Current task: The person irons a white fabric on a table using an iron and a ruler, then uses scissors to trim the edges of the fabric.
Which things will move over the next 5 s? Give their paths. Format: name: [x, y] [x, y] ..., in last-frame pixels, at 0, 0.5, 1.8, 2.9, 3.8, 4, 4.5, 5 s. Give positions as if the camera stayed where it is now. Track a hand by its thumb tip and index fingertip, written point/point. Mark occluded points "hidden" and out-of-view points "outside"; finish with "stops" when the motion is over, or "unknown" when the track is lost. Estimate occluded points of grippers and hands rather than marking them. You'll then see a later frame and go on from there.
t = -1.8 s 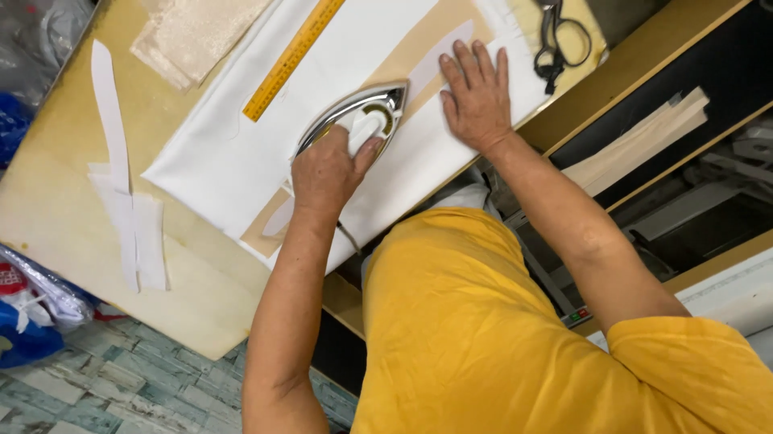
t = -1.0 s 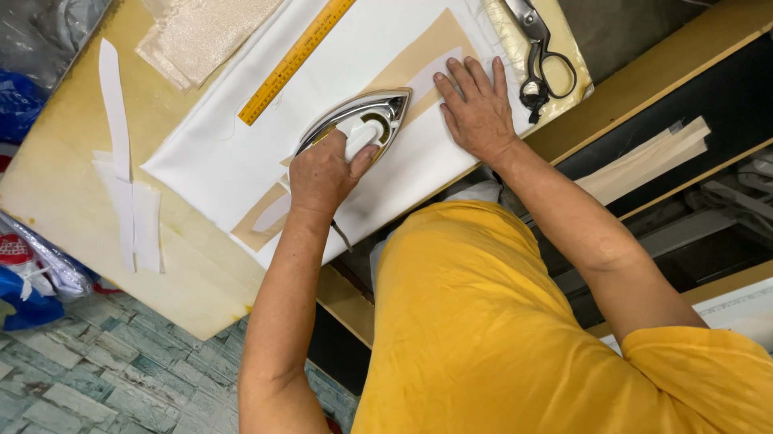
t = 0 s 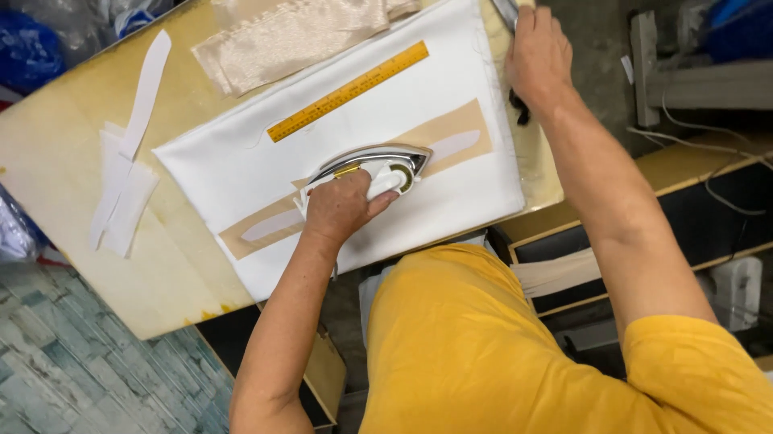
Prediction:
chrome and white iron: [366, 176] [366, 173] [369, 175] [407, 159] [433, 156] stops
yellow ruler: [348, 92] hidden [531, 134] [533, 115] [535, 108] [534, 108] [524, 126] [524, 129]
black-handled tailor scissors: [513, 30] [504, 17] hidden hidden hidden hidden hidden hidden
left hand: [394, 194]/[357, 191] [400, 195]/[361, 192] [395, 187]/[359, 187] [429, 174]/[393, 173] [472, 164]/[434, 161] [475, 163]/[437, 160] [481, 164]/[444, 158] [477, 165]/[442, 155]

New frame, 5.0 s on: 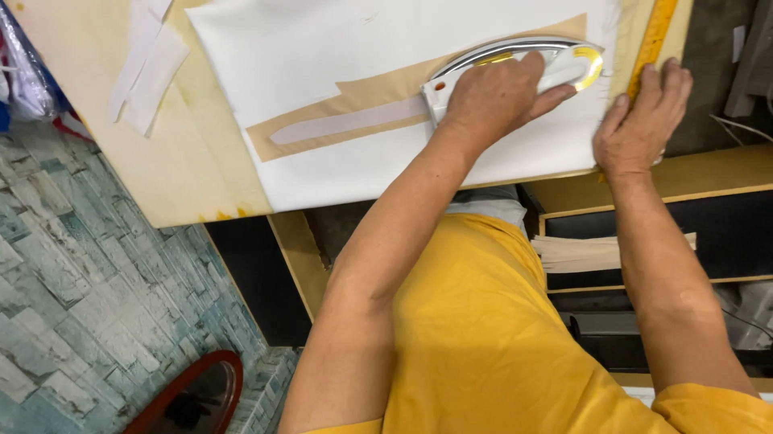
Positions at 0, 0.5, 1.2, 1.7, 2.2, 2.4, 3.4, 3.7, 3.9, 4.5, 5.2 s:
chrome and white iron: [513, 75] [514, 71] [514, 73] [517, 74] [496, 84] [511, 83] [528, 75] [530, 72] [527, 72] [525, 74] [517, 75]
yellow ruler: [649, 51] [649, 51] [653, 66] [675, 68] [712, 61] [720, 67] [668, 55] [662, 61] [655, 67] [634, 59] [649, 59]
left hand: [570, 91]/[526, 74] [555, 90]/[505, 83] [544, 93]/[493, 89] [544, 96]/[494, 89] [516, 106]/[469, 100] [532, 105]/[484, 97] [579, 95]/[528, 86] [584, 94]/[532, 85] [580, 95]/[529, 87] [570, 95]/[516, 94] [561, 98]/[508, 97]
right hand: [623, 93]/[649, 67] [622, 95]/[648, 66] [631, 108]/[658, 76] [654, 101]/[681, 72] [694, 81]/[729, 53] [702, 86]/[747, 55] [663, 99]/[680, 65] [662, 99]/[674, 67] [657, 95]/[666, 62] [632, 79]/[656, 47] [646, 73]/[656, 40]

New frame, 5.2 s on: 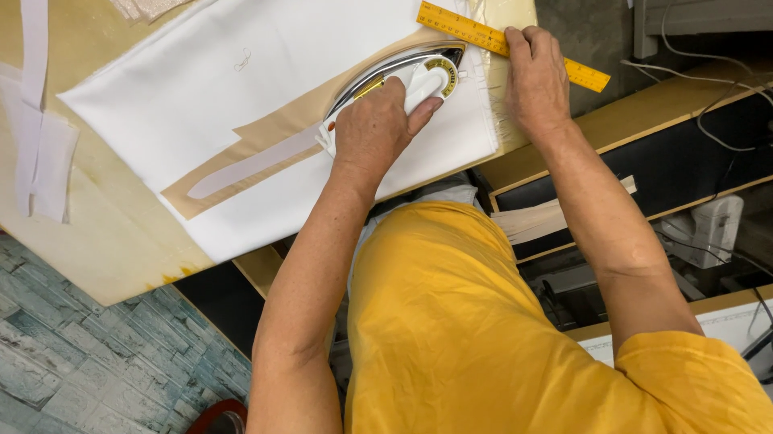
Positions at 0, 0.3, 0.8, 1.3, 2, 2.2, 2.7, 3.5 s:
chrome and white iron: [393, 89] [387, 95] [371, 105] [346, 119] [394, 86] [395, 88] [345, 114] [298, 144]
yellow ruler: [513, 46] [517, 44] [519, 46] [517, 43] [542, 42] [544, 42] [526, 41] [481, 54]
left hand: [438, 102]/[392, 110] [433, 105]/[387, 114] [413, 115]/[369, 123] [381, 133]/[341, 139] [446, 96]/[403, 94] [446, 98]/[403, 95] [389, 128]/[346, 129] [327, 165]/[287, 169]
right hand: [515, 58]/[513, 28] [518, 54]/[513, 25] [516, 54]/[514, 26] [517, 54]/[513, 25] [546, 55]/[540, 24] [544, 51]/[539, 22] [525, 54]/[517, 24] [436, 111]/[444, 67]

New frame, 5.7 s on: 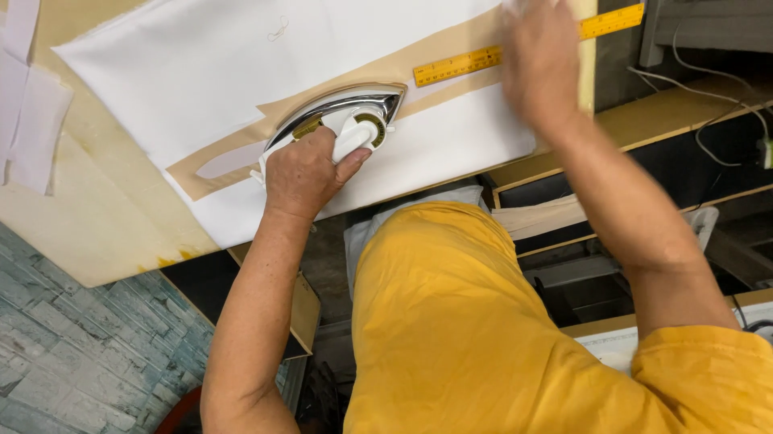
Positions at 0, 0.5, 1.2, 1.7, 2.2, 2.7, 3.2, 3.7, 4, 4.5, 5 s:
chrome and white iron: [331, 128] [330, 131] [308, 146] [308, 145] [311, 147] [305, 147] [279, 159] [279, 158] [278, 162] [253, 169] [252, 177]
yellow ruler: hidden [520, 50] [501, 57] [511, 60] [507, 56] [502, 57] [467, 68] [480, 78] [468, 84] [433, 80] [409, 91]
left hand: [368, 152]/[324, 156] [368, 152]/[324, 154] [340, 161]/[298, 170] [338, 161]/[297, 169] [337, 162]/[298, 170] [342, 167]/[300, 168] [316, 178]/[276, 183] [316, 180]/[274, 185] [312, 181]/[272, 186] [285, 193]/[248, 199] [285, 192]/[250, 197]

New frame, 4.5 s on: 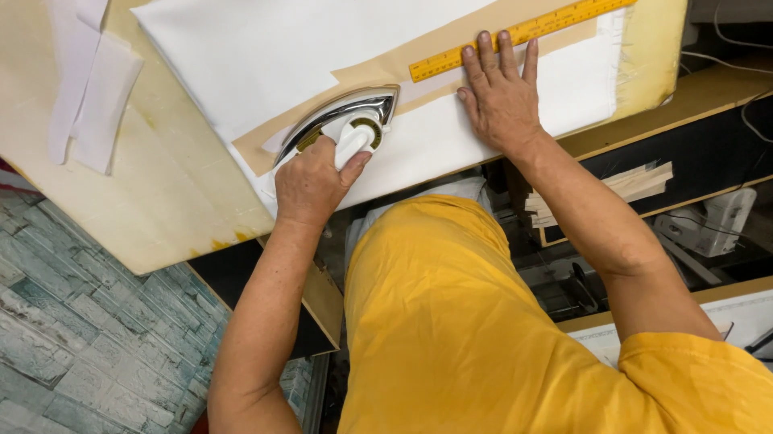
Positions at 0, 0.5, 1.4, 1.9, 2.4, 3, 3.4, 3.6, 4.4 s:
chrome and white iron: [335, 133] [333, 141] [322, 149] [332, 142] [301, 156] [297, 155] [297, 157] [295, 158] [272, 170]
yellow ruler: [523, 33] [499, 44] [511, 64] [521, 45] [479, 53] [460, 62] [477, 76] [477, 74] [459, 77]
left hand: [367, 156]/[327, 166] [368, 156]/[328, 164] [358, 162]/[318, 168] [367, 156]/[327, 165] [330, 175]/[292, 183] [331, 174]/[293, 182] [329, 174]/[292, 181] [326, 176]/[290, 180] [304, 185]/[265, 193]
right hand: [460, 90]/[467, 46] [459, 91]/[463, 48] [464, 108]/[469, 64] [456, 95]/[463, 48] [425, 106]/[427, 62] [409, 112]/[412, 68] [426, 125]/[429, 85] [426, 126]/[426, 89] [404, 127]/[408, 85]

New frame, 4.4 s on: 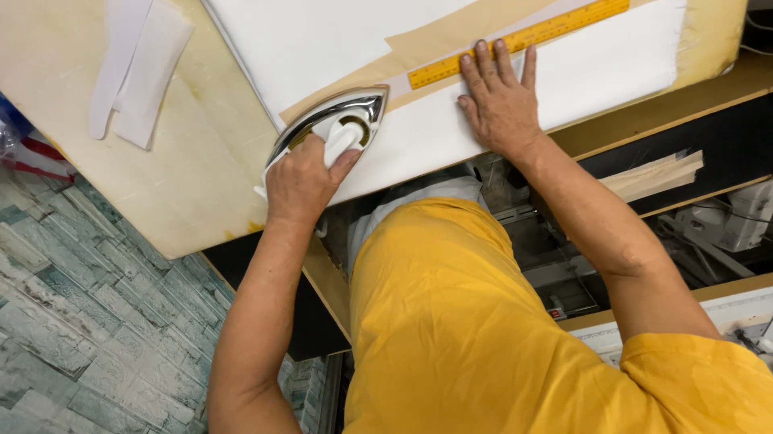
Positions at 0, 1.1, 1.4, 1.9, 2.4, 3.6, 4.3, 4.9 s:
chrome and white iron: [326, 137] [302, 150] [295, 154] [290, 154] [283, 159] [269, 162] [258, 180] [211, 216]
yellow ruler: [519, 41] [491, 42] [460, 46] [459, 46] [471, 52] [424, 61] [410, 73] [389, 78]
left hand: [358, 153]/[316, 162] [329, 162]/[292, 173] [321, 169]/[286, 181] [318, 166]/[282, 177] [309, 172]/[274, 181] [295, 176]/[264, 184] [282, 194]/[255, 205] [219, 246]/[200, 251]
right hand: [457, 96]/[463, 52] [434, 97]/[436, 54] [405, 100]/[405, 60] [406, 100]/[406, 59] [416, 100]/[420, 60] [376, 112]/[373, 74] [361, 122]/[360, 83] [346, 132]/[337, 94]

